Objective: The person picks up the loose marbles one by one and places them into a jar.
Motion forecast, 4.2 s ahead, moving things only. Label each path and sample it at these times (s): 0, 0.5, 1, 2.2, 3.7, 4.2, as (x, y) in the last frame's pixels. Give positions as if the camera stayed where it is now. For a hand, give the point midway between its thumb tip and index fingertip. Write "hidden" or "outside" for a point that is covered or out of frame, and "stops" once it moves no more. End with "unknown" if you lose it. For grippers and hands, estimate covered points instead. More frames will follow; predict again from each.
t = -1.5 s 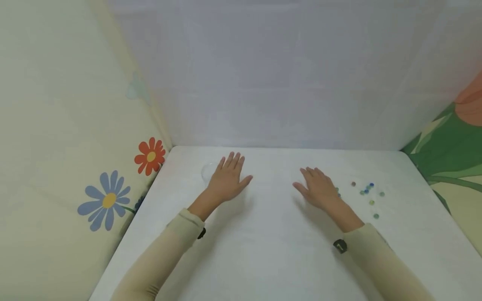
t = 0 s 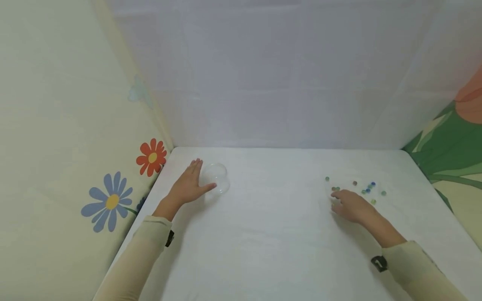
pale green glass marble: (333, 205) (333, 205) (333, 205) (334, 205) (312, 198) (302, 194)
right hand: (324, 201) (328, 206) (326, 207) (327, 207) (303, 199) (293, 194)

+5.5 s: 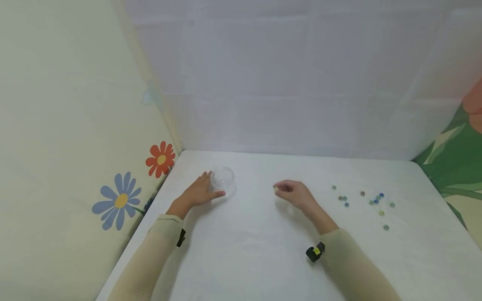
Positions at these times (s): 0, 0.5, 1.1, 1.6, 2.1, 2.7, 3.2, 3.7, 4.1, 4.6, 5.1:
pale green glass marble: (276, 189) (263, 183) (245, 177) (234, 173) (227, 174) hidden hidden hidden hidden hidden hidden
right hand: (267, 190) (252, 184) (235, 178) (224, 174) (218, 175) (218, 175) (225, 174) (239, 176) (256, 181) (286, 186) (326, 197)

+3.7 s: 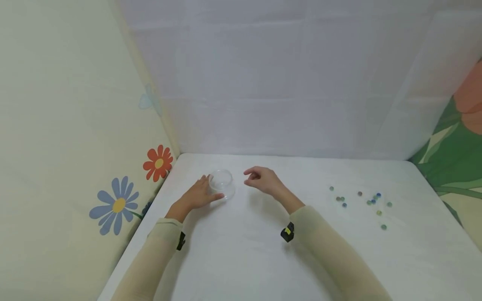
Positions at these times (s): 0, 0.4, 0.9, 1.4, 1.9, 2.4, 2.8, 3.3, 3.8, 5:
right hand: (237, 178) (254, 183) (284, 187) (324, 198) (358, 211) (376, 221) (379, 225) (375, 225) (374, 226) (377, 222)

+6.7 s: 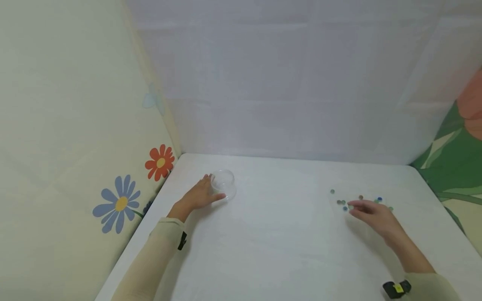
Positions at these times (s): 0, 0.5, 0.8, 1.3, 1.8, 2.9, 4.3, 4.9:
teal green glass marble: (351, 207) (339, 201) (329, 198) (311, 193) (295, 188) (250, 178) (226, 175) (226, 198)
right hand: (341, 207) (329, 200) (319, 197) (302, 192) (286, 188) (241, 180) (216, 176) (223, 178)

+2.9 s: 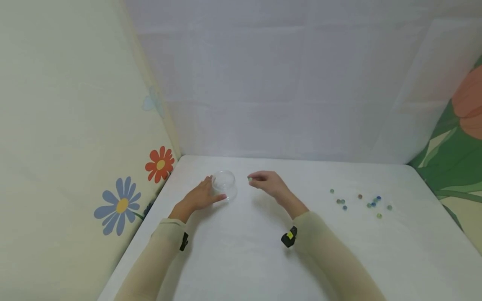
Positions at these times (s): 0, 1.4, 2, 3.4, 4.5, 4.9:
teal green glass marble: (250, 179) (226, 176) (226, 199) stops
right hand: (241, 180) (216, 176) (223, 178) (278, 193) (315, 205) (332, 212)

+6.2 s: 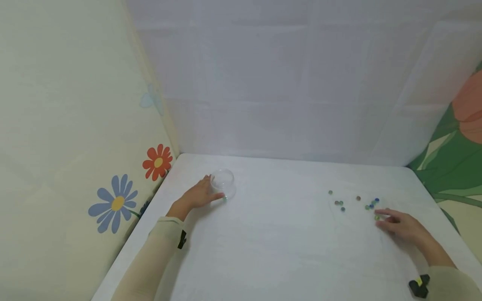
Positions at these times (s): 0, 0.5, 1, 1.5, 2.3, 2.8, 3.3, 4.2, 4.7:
yellow-green glass marble: (377, 217) (377, 218) (379, 219) (373, 212) (346, 207) (324, 202) (306, 197) (274, 191) (261, 187)
right hand: (368, 216) (369, 219) (371, 219) (363, 210) (336, 207) (315, 202) (297, 197) (265, 192) (252, 187)

